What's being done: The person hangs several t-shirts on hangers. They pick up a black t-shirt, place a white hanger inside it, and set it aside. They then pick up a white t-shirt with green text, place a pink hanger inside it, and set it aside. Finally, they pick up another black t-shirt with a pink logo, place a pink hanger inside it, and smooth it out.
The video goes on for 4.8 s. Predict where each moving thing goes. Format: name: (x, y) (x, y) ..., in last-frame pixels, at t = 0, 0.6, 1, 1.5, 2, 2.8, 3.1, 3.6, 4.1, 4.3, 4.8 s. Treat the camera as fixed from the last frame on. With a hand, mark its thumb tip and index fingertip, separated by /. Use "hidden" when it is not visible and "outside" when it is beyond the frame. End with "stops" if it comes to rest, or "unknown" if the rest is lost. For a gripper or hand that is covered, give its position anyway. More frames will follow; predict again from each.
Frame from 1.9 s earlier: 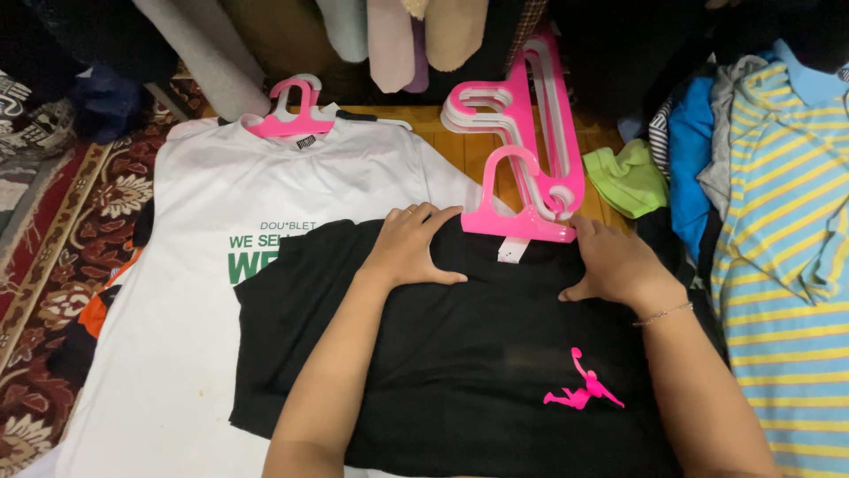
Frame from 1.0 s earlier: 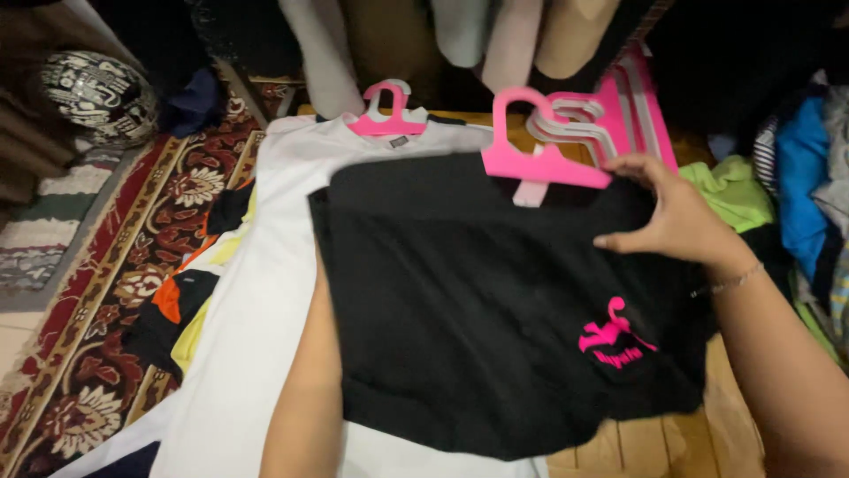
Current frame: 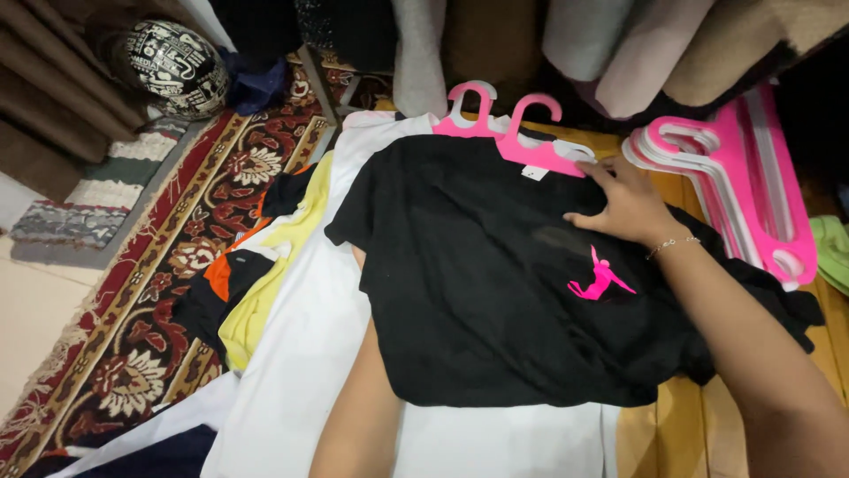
black t-shirt with pink logo on a pink hanger: (517, 276) (500, 259) (500, 243) (482, 239) (475, 239) (481, 255) (495, 267) (485, 280) (479, 289) (477, 284) (472, 318)
left hand: (324, 276)/(358, 259) (356, 225)/(390, 208) (356, 227)/(389, 207) (317, 254)/(314, 226) (349, 227)/(312, 231) (331, 294)/(289, 276) (425, 363)/(378, 288) (313, 349)/(258, 308) (362, 411)/(323, 346) (362, 424)/(338, 355) (236, 366)/(201, 329)
right hand: (570, 218)/(580, 165) (537, 182)/(549, 136) (538, 163)/(551, 122) (537, 168)/(549, 133) (549, 231)/(555, 197) (680, 278)/(680, 270) (651, 365)/(674, 320) (742, 301)/(738, 277) (653, 378)/(701, 367) (669, 375)/(683, 354) (773, 348)/(776, 311)

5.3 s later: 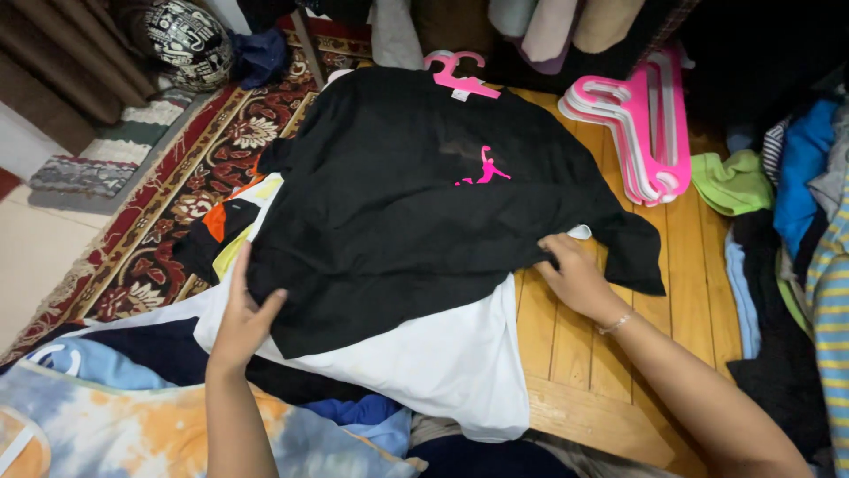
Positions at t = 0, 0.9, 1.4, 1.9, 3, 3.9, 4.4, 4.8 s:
black t-shirt with pink logo on a pink hanger: (422, 212) (411, 243) (409, 251) (419, 256) (432, 213) (416, 200) (415, 207) (413, 198)
left hand: (280, 292)/(241, 240) (178, 323)/(172, 297) (164, 306)/(154, 285) (188, 294)/(188, 269) (411, 184)/(395, 161) (383, 171)/(366, 143) (295, 161)/(296, 185) (286, 159)/(282, 172)
right hand: (537, 262)/(537, 249) (533, 304)/(539, 294) (522, 380)/(537, 374) (507, 392)/(508, 392) (502, 119)/(523, 95) (466, 109)/(491, 86) (473, 122)/(495, 92) (474, 124)/(484, 80)

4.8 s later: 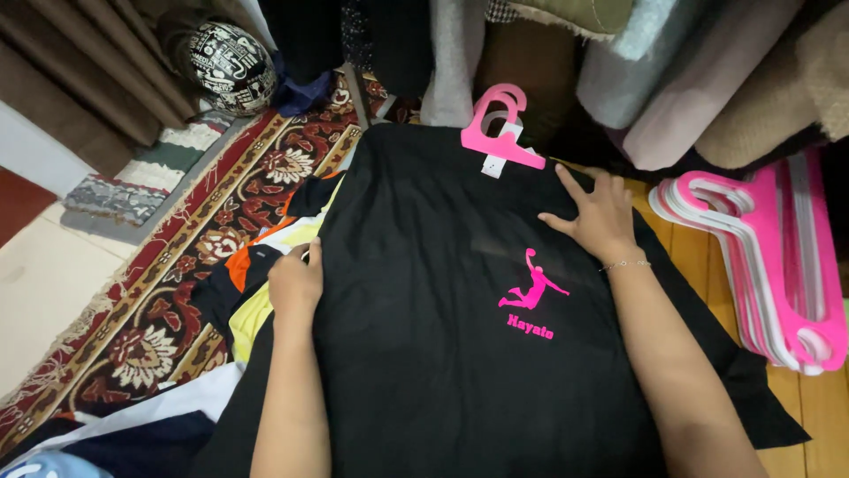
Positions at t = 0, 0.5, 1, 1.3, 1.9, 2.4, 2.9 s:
left hand: (318, 239)/(312, 247) (318, 254)/(315, 256) (301, 244)/(318, 232) (263, 248)/(234, 218) (284, 248)/(282, 233) (273, 247)/(265, 231) (263, 242)/(253, 231)
right hand: (544, 218)/(561, 167) (541, 220)/(560, 174) (541, 218)/(561, 173) (544, 216)/(565, 169) (545, 212)/(559, 174) (550, 206)/(567, 168) (553, 202)/(563, 177)

